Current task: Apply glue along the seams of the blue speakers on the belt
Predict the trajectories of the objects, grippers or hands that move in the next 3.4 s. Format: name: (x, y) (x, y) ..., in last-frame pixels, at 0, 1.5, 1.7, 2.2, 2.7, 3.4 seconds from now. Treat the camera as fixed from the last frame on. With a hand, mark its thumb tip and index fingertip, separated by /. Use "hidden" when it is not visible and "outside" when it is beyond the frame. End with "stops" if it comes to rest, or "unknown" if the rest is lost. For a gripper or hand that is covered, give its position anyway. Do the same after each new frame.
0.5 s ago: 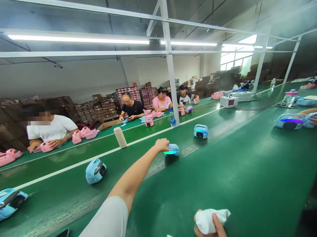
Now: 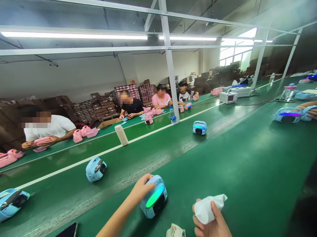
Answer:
light blue portable speaker: (154, 197) (155, 225) (154, 225) (154, 220) (153, 235) (153, 234)
white glue tube: (210, 208) (206, 234) outside outside (208, 229) outside
left hand: (159, 181)/(155, 184) (131, 183)/(149, 196) (133, 182)/(148, 195) (135, 182)/(150, 193) (133, 187)/(150, 200) (133, 185)/(149, 200)
right hand: (212, 203)/(199, 202) outside/(210, 219) outside/(216, 219) outside/(213, 224) outside/(204, 212) outside/(204, 222)

